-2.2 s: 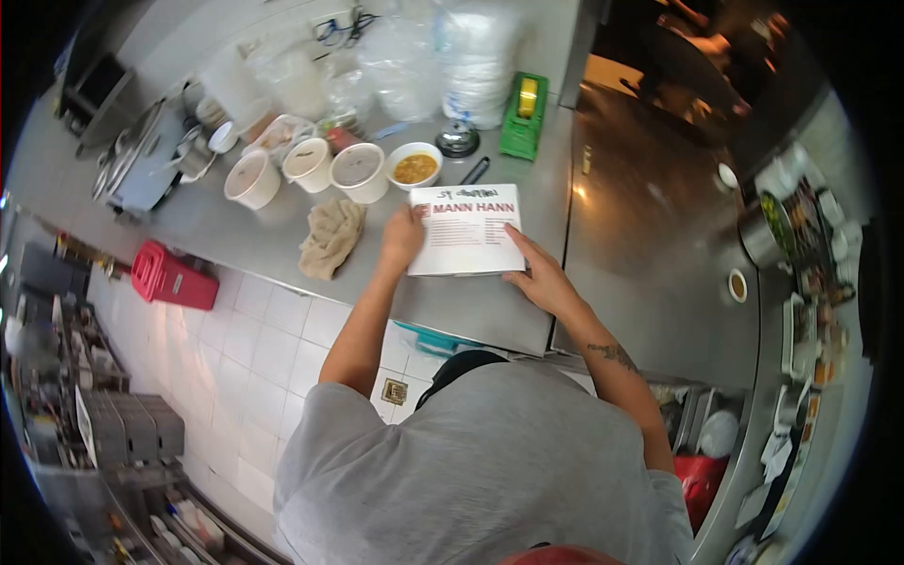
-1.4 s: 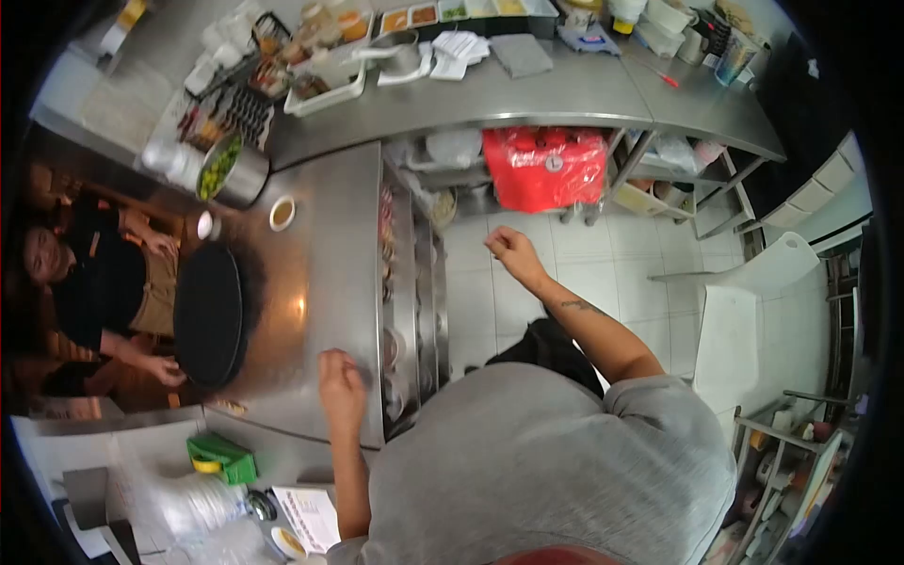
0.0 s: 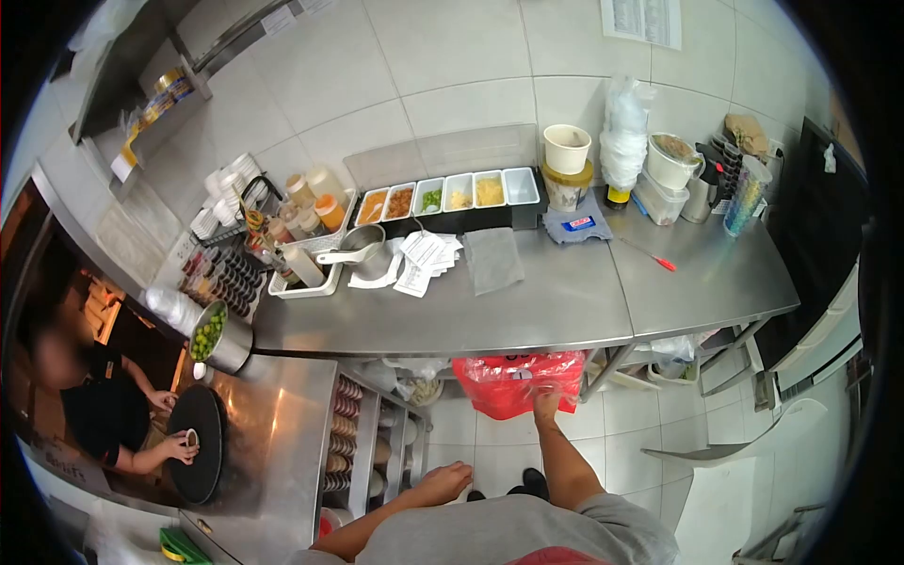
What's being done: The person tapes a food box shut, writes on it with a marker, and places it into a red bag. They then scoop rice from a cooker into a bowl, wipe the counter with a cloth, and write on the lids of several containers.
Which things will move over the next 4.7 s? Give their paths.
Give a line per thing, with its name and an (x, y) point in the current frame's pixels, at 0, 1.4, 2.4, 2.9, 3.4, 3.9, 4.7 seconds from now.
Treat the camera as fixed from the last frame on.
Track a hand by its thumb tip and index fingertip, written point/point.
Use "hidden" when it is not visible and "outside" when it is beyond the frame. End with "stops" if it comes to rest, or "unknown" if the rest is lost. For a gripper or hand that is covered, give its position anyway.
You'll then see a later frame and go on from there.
red carrier bag: (517, 387) (514, 388) (516, 392) (509, 423) (505, 419) (499, 470) (426, 538)
left hand: (470, 481)/(465, 479) (439, 504)/(434, 501) (436, 509)/(430, 505) (450, 491)/(445, 489) (495, 436)/(494, 430) (483, 496)/(475, 493) (363, 490)/(369, 465)
right hand: (538, 389)/(548, 383) (542, 382)/(546, 385) (543, 387)/(538, 391) (546, 426)/(543, 427) (507, 444)/(504, 444) (530, 411)/(515, 409) (458, 505)/(437, 469)

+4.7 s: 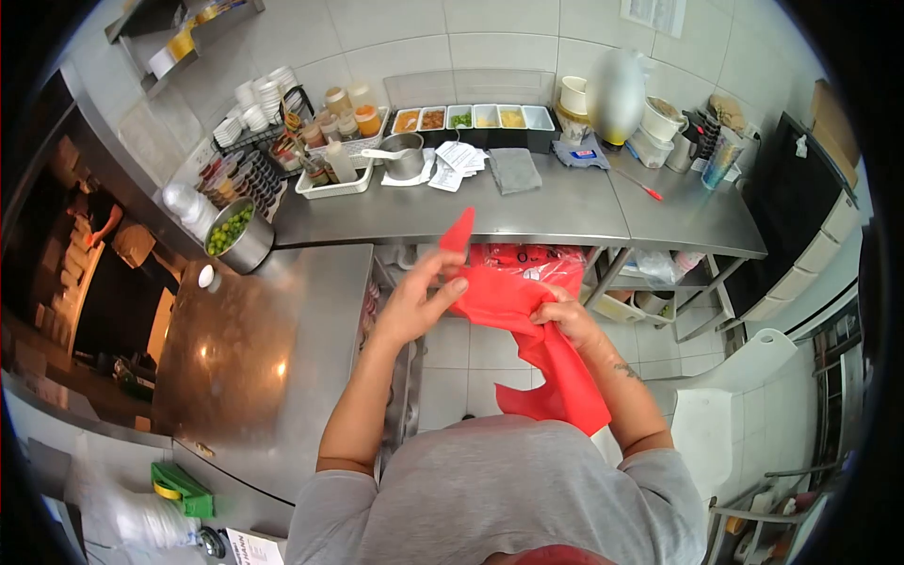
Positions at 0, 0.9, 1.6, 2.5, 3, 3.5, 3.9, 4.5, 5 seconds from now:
red carrier bag: (530, 325) (556, 464) (492, 546) outside outside outside outside hidden outside
left hand: (466, 288)/(468, 268) (520, 475)/(509, 457) (473, 548)/(476, 541) outside outside unknown
right hand: (535, 316)/(512, 288) (570, 422)/(575, 393) (485, 547)/(486, 541) (509, 530)/(499, 518) outside outside outside outside outside

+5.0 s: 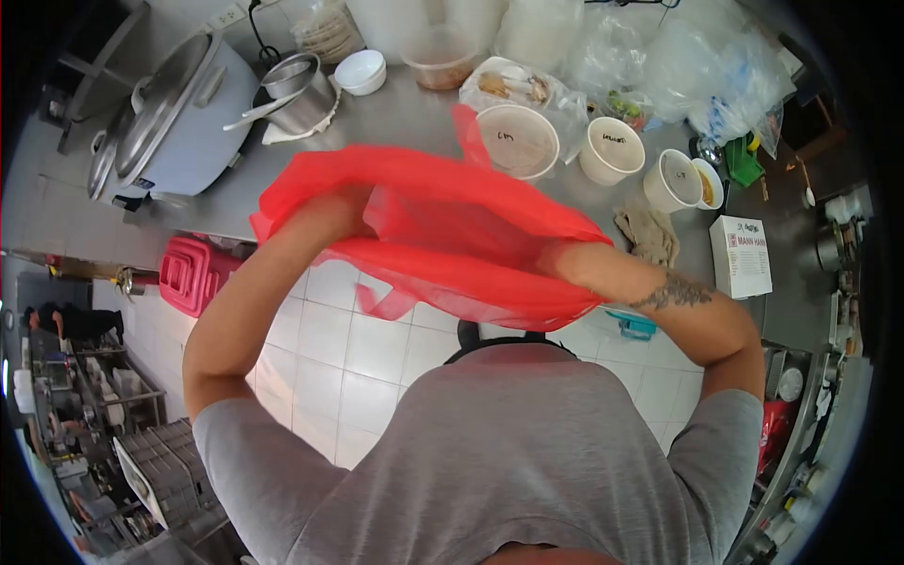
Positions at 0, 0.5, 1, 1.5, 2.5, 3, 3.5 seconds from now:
white Mann Hann food box: (742, 256) (742, 256) (742, 256) (746, 261) (503, 152) (393, 210) (384, 208)
red carrier bag: (431, 237) (467, 223) (510, 212) (510, 212) (510, 212) (377, 180) (385, 170)
left hand: (371, 229)/(381, 175) (424, 236)/(460, 209) (640, 173)/(640, 168) (753, 245)/(738, 223) (469, 129)/(476, 101) (374, 202)/(373, 172) (358, 180)/(355, 163)
right hand: (547, 275)/(540, 270) (545, 258)/(539, 247) (707, 238)/(710, 228) (753, 278)/(747, 278) (553, 198)/(546, 166) (433, 102)/(446, 115) (442, 245)/(443, 234)

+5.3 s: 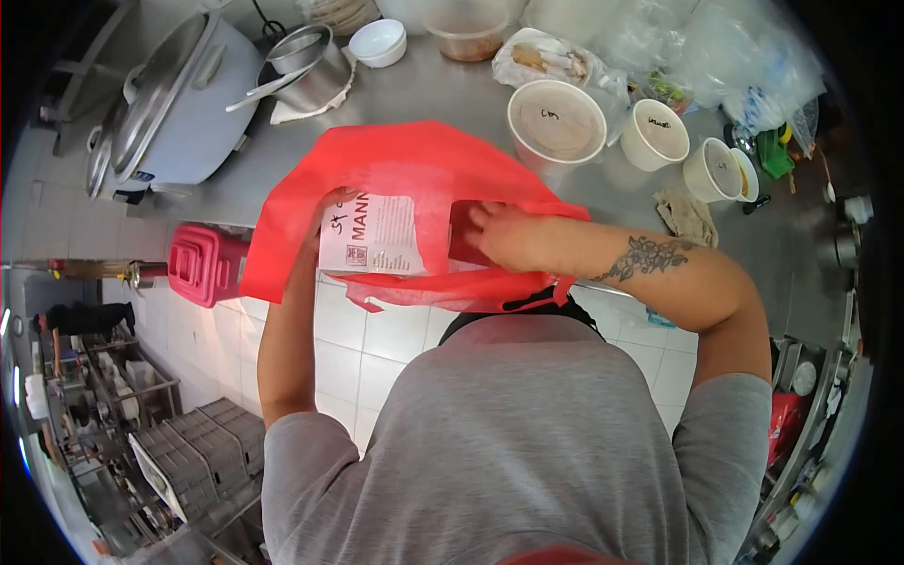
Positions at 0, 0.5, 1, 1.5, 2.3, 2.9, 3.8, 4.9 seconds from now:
white Mann Hann food box: (386, 230) (399, 220) (390, 220) (384, 203) (377, 190) (382, 201) (402, 163) (402, 163)
red carrier bag: (417, 212) (424, 200) (410, 209) (416, 211) (412, 209) (401, 213) (438, 190) (443, 169)
left hand: (353, 194)/(354, 191) (366, 179)/(368, 173) (358, 190)/(349, 186) (304, 259)/(314, 236) (391, 227)/(372, 171) (387, 254)/(338, 203) (356, 202)/(358, 207) (366, 247)/(360, 226)
right hand: (516, 261)/(473, 246) (539, 242)/(485, 229) (532, 238)/(486, 232) (524, 235)/(478, 221) (501, 256)/(439, 236) (452, 239)/(410, 221) (424, 199)/(383, 180) (467, 183)/(465, 166)

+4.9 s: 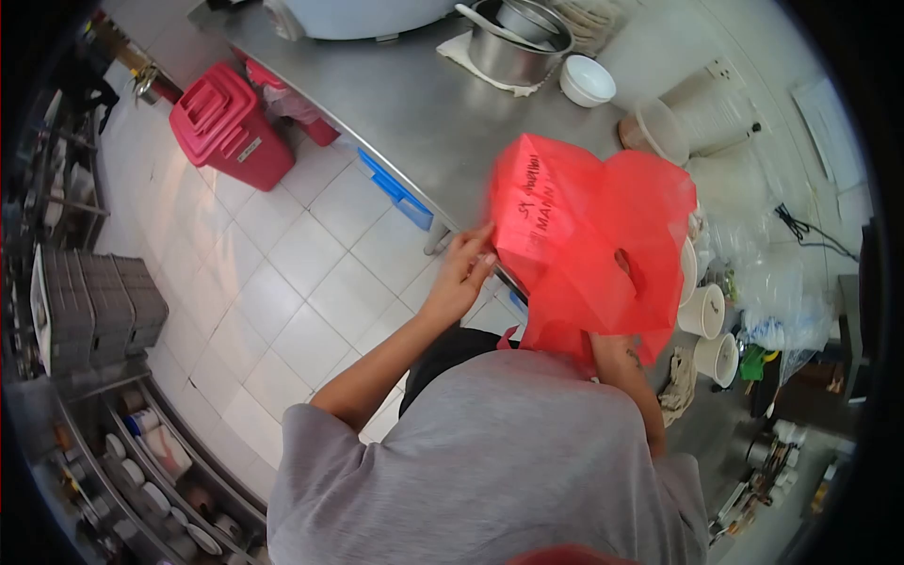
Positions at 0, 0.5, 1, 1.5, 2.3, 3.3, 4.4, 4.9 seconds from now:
red carrier bag: (596, 243) (604, 244) (574, 257) (602, 255) (609, 283) (701, 319) (623, 223) (622, 207)
large lidded paper tub: (686, 271) (686, 271) (686, 271) (686, 271) (665, 260) hidden hidden hidden
left hand: (496, 256)/(495, 229) (612, 326)/(621, 323) (555, 273)/(569, 266) (618, 323)/(641, 318) (658, 234)/(656, 223) (659, 267)/(661, 247) (501, 225)/(489, 204) (459, 199)/(457, 194)
right hand: (603, 267)/(602, 249) (586, 297)/(582, 269) (582, 319)/(582, 273) (579, 281)/(577, 257) (639, 345)/(656, 320) (764, 289)/(765, 253) (736, 362)/(750, 352) (620, 195)/(621, 190)

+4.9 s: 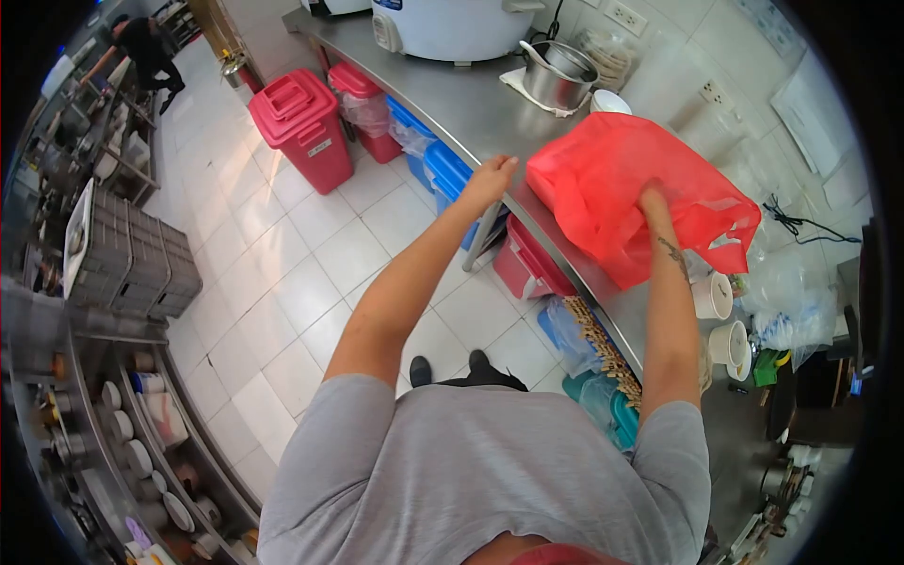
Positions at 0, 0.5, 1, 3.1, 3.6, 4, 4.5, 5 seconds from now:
red carrier bag: (636, 195) (522, 185) stops
empty white paper bowl: hidden hidden hidden hidden hidden hidden (43, 336) (123, 274)
left hand: (517, 163)/(513, 166) (491, 206)/(485, 202) (245, 387)/(251, 391) unknown
right hand: (634, 188)/(635, 186) (675, 179)/(676, 175) (169, 219)/(167, 211) unknown

